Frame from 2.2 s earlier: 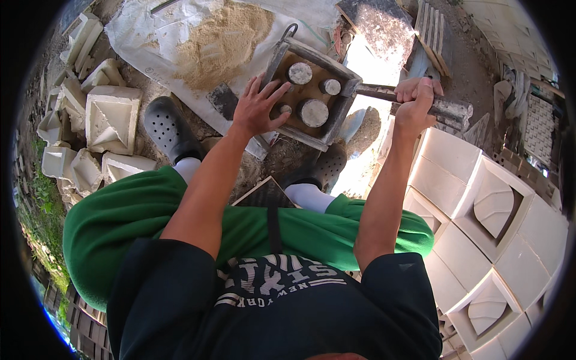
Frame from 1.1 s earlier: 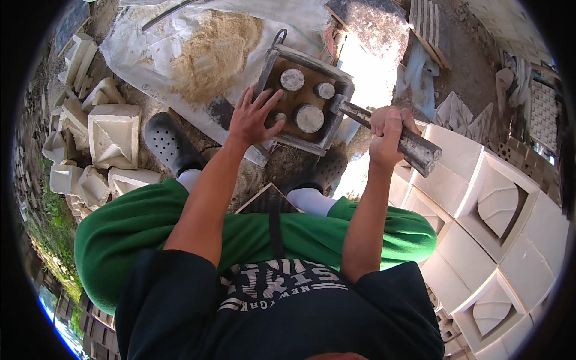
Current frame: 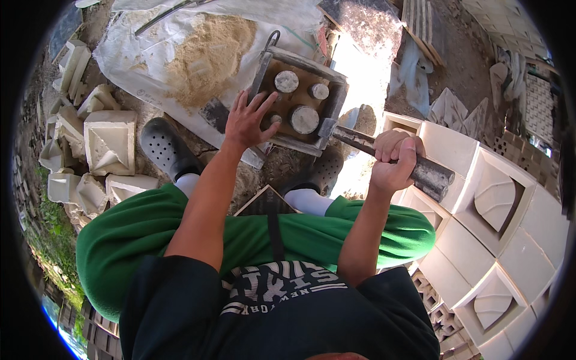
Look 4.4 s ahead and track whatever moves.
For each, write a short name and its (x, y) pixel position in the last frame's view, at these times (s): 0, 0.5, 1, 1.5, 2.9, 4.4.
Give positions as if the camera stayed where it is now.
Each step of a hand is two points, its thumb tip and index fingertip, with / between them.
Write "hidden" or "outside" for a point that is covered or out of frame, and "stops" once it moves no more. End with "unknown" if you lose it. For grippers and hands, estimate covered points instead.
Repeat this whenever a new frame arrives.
metal tamping rod with flat head: (385, 153) (385, 121) (382, 124) (381, 146) (353, 118) (354, 128)
right hand: (407, 139)/(397, 157) (402, 103)/(399, 123) (392, 105)/(388, 117) (401, 132)/(389, 146) (353, 93)/(349, 108) (390, 107)/(378, 118)

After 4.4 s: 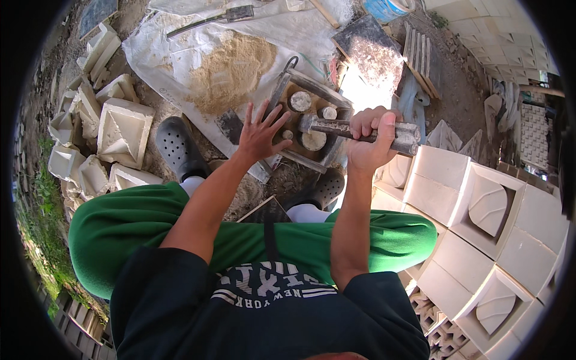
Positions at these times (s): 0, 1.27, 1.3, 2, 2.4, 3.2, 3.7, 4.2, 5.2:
metal tamping rod with flat head: (360, 131) (344, 127) (349, 130) (346, 124) (357, 124) (358, 122) (361, 122) (358, 125) (368, 125)
right hand: (390, 113)/(380, 124) (341, 113)/(340, 132) (346, 114)/(344, 133) (333, 115)/(334, 125) (355, 122)/(351, 132) (351, 115)/(348, 121) (360, 116)/(355, 124) (353, 118)/(348, 125) (370, 118)/(369, 137)

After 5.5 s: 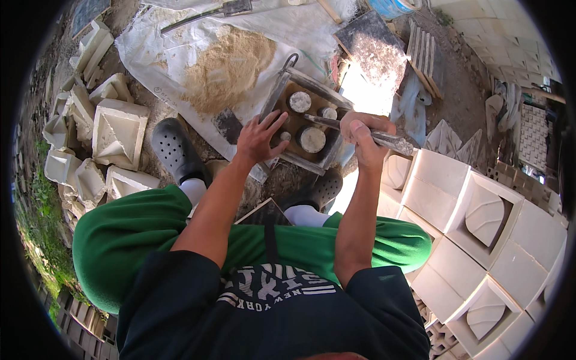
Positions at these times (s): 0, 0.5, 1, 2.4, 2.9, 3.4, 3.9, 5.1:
metal tamping rod with flat head: (358, 131) (363, 135) (369, 137) (374, 136) (375, 139) (361, 137) (357, 131) (371, 140)
right hand: (353, 120)/(347, 127) (358, 130)/(354, 136) (369, 125)/(368, 144) (380, 123)/(375, 143) (384, 130)/(378, 148) (360, 130)/(356, 146) (354, 120)/(346, 127) (379, 130)/(376, 148)

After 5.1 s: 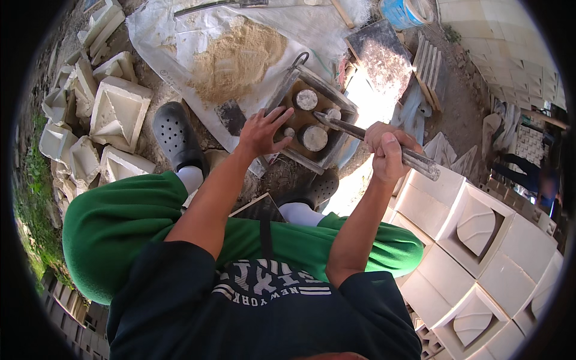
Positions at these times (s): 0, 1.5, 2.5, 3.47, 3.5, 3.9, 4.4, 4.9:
metal tamping rod with flat head: (376, 141) (343, 135) (333, 141) (338, 163) (338, 164) (350, 184) (349, 191) (325, 191)
left hand: (289, 138)/(293, 110) (290, 134)/(294, 107) (291, 134)/(297, 107) (287, 135)/(293, 105) (288, 135)/(293, 105) (285, 132)/(293, 108) (294, 125)/(296, 83) (295, 129)/(295, 84)
right hand: (384, 132)/(379, 149) (335, 116)/(330, 132) (330, 120)/(322, 126) (336, 143)/(331, 153) (337, 144)/(331, 154) (346, 167)/(339, 182) (358, 178)/(349, 196) (326, 198)/(328, 204)

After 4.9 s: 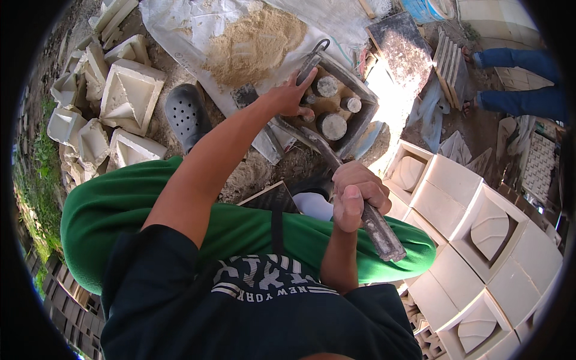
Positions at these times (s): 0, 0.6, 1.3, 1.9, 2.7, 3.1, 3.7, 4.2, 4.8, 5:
metal tamping rod with flat head: (347, 180) (340, 162) (344, 177) (331, 163) (335, 169) (342, 172) (339, 170) (347, 163) (340, 161) (353, 170)
left hand: (313, 117)/(315, 70) (314, 116)/(318, 70) (314, 117)/(318, 70) (313, 116)/(318, 69) (314, 117)/(319, 68) (312, 116)/(316, 67) (291, 88)/(286, 97) (293, 89)/(286, 101) (294, 91)/(286, 104) (292, 90)/(283, 106)
right hand: (349, 188)/(348, 195) (337, 154)/(338, 165) (346, 172)/(343, 181) (321, 153)/(323, 162) (329, 166)/(330, 173) (335, 166)/(339, 174) (322, 161)/(331, 171) (341, 152)/(348, 170) (338, 157)/(344, 173) (374, 176)/(370, 197)

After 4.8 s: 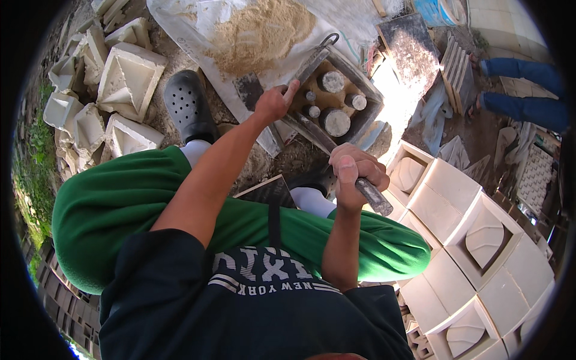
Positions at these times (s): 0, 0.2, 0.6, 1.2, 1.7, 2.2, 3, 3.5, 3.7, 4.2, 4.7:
metal tamping rod with flat head: (344, 161) (357, 172) (346, 168) (329, 165) (332, 174) (325, 175) (328, 172) (344, 160) (349, 166) (345, 155) (329, 168)
right hand: (341, 157)/(347, 173) (379, 181)/(372, 200) (355, 175)/(355, 192) (325, 174)/(330, 188) (324, 186)/(333, 203) (310, 192)/(319, 204) (325, 183)/(330, 193) (347, 163)/(350, 178) (354, 183)/(360, 194) (340, 154)/(348, 173) (322, 180)/(329, 194)

